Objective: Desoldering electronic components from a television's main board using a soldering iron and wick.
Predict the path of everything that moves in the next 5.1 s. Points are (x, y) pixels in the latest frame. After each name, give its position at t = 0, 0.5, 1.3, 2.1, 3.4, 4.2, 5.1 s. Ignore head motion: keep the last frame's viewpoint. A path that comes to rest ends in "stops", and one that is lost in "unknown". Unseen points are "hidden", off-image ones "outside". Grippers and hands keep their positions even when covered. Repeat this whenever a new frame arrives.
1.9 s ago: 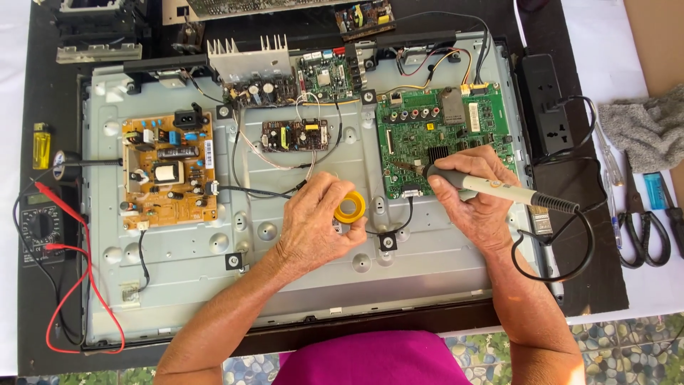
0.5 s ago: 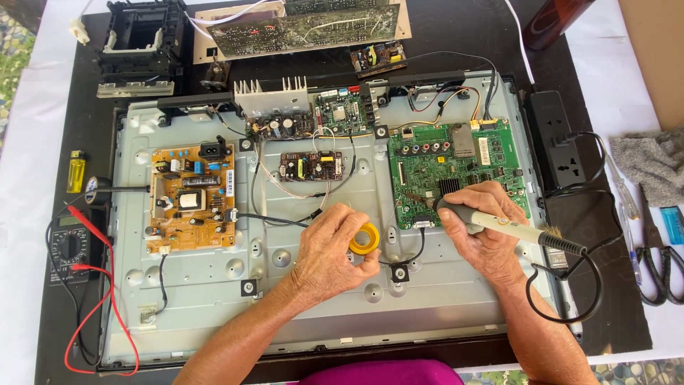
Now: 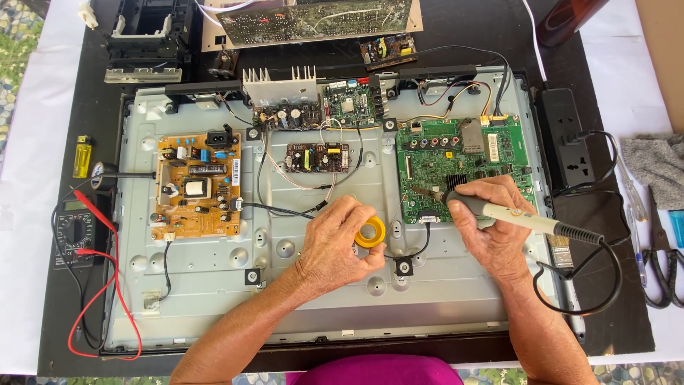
gray and white soldering iron: (499, 212) (497, 217) (501, 222) stops

